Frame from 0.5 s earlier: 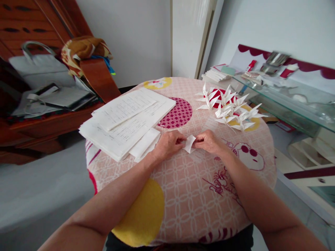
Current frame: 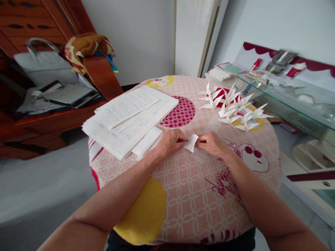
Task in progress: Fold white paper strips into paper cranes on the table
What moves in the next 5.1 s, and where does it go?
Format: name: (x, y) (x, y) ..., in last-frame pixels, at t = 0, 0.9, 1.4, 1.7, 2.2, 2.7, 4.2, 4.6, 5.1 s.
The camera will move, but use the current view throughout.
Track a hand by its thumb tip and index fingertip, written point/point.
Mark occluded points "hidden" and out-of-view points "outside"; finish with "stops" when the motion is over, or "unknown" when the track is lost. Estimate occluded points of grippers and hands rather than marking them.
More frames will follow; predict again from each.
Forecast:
left hand: (184, 142)/(190, 142) (182, 143)/(190, 143) (182, 143)/(188, 143) (184, 144)/(190, 146) (182, 149)/(188, 154) (183, 149)/(188, 155) (185, 144)/(190, 140) (187, 143)/(192, 140) (189, 138)/(189, 135)

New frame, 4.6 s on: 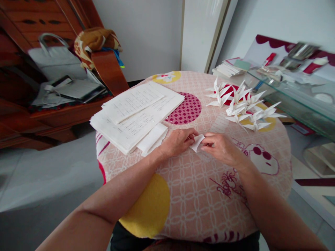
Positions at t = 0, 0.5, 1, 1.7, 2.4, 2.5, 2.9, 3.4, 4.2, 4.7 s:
left hand: (192, 140)/(197, 138) (194, 135)/(194, 133) (190, 134)/(194, 134) (192, 133)/(187, 142) (190, 133)/(192, 136) (191, 133)/(193, 134) (195, 137)/(195, 132) (193, 141)/(196, 137) (192, 141)/(198, 138) (192, 141)/(198, 141)
right hand: (202, 146)/(200, 152) (205, 146)/(198, 149) (200, 147)/(202, 154) (197, 148)/(198, 147) (197, 146)/(200, 151) (199, 146)/(200, 151) (203, 146)/(204, 150) (202, 146)/(203, 142) (199, 147)/(198, 146) (205, 147)/(203, 149)

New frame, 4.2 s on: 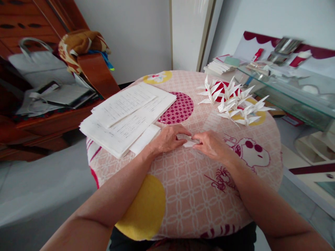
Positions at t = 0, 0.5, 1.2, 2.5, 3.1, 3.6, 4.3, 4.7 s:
small folded white paper: (189, 142) (191, 142) (191, 142) (188, 141) (187, 142) (186, 141) (183, 141) (182, 140)
left hand: (186, 140)/(192, 137) (186, 140)/(192, 140) (185, 140)/(191, 140) (185, 136)/(187, 136) (183, 137)/(185, 137) (177, 137)/(182, 137) (172, 140)/(177, 138) (169, 136)/(176, 135)
right hand: (193, 145)/(192, 145) (199, 145)/(197, 147) (197, 137)/(196, 136) (191, 137)/(189, 137) (188, 136)/(189, 137) (187, 136)/(188, 137) (186, 140)/(188, 138) (186, 140)/(187, 137)

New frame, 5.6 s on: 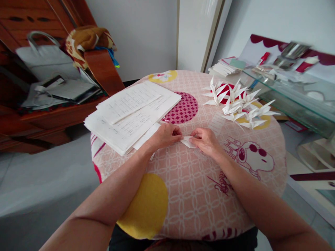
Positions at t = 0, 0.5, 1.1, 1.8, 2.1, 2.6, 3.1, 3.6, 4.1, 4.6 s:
left hand: (181, 137)/(180, 139) (183, 134)/(183, 134) (192, 132)/(193, 131) (193, 132)/(194, 131) (190, 141)/(192, 128) (187, 142)/(190, 128) (181, 140)/(184, 125) (174, 136)/(182, 128) (186, 137)/(186, 135) (184, 136)/(184, 138)
right hand: (189, 140)/(191, 138) (190, 142)/(189, 137) (193, 138)/(194, 136) (191, 143)/(195, 145) (190, 142)/(195, 145) (189, 142)/(194, 145) (189, 144)/(193, 144) (191, 145)/(193, 143) (191, 145)/(194, 141) (191, 144)/(194, 139)

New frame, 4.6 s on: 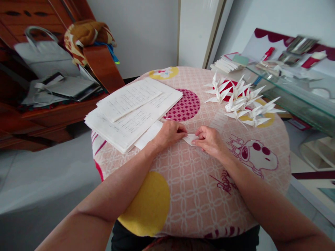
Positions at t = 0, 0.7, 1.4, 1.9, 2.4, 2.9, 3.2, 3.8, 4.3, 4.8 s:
small folded white paper: (190, 139) (193, 140) (195, 140) (196, 141) (195, 141) (196, 141) (197, 142) (197, 141) (194, 142) (190, 140)
left hand: (185, 134)/(186, 136) (185, 136)/(193, 136) (190, 141)/(194, 137) (190, 141)/(194, 136) (190, 141)/(195, 135) (190, 142)/(196, 139) (190, 142)/(194, 141) (190, 141)/(195, 140) (190, 141)/(195, 139) (187, 138)/(190, 135)
right hand: (193, 143)/(196, 137) (198, 144)/(198, 140) (204, 144)/(204, 142) (204, 142)/(201, 143) (202, 141)/(201, 144) (202, 140)/(200, 144) (202, 139)/(202, 143) (201, 135)/(201, 137) (196, 140)/(195, 141) (190, 141)/(189, 139)

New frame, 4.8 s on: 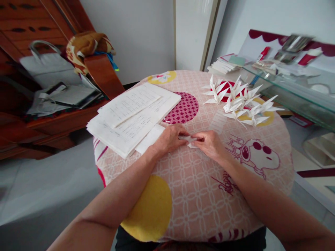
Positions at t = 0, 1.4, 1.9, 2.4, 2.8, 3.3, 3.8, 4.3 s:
left hand: (186, 140)/(189, 137) (176, 135)/(184, 135) (179, 135)/(184, 133) (183, 129)/(188, 133) (187, 140)/(187, 140) (184, 138)/(187, 138) (181, 139)/(189, 142) (186, 144)/(189, 146)
right hand: (190, 143)/(189, 141) (192, 143)/(189, 142) (195, 143)/(195, 146) (199, 142)/(199, 143) (196, 139)/(199, 143) (199, 137)/(197, 140) (191, 147)/(192, 148) (192, 145)/(195, 150)

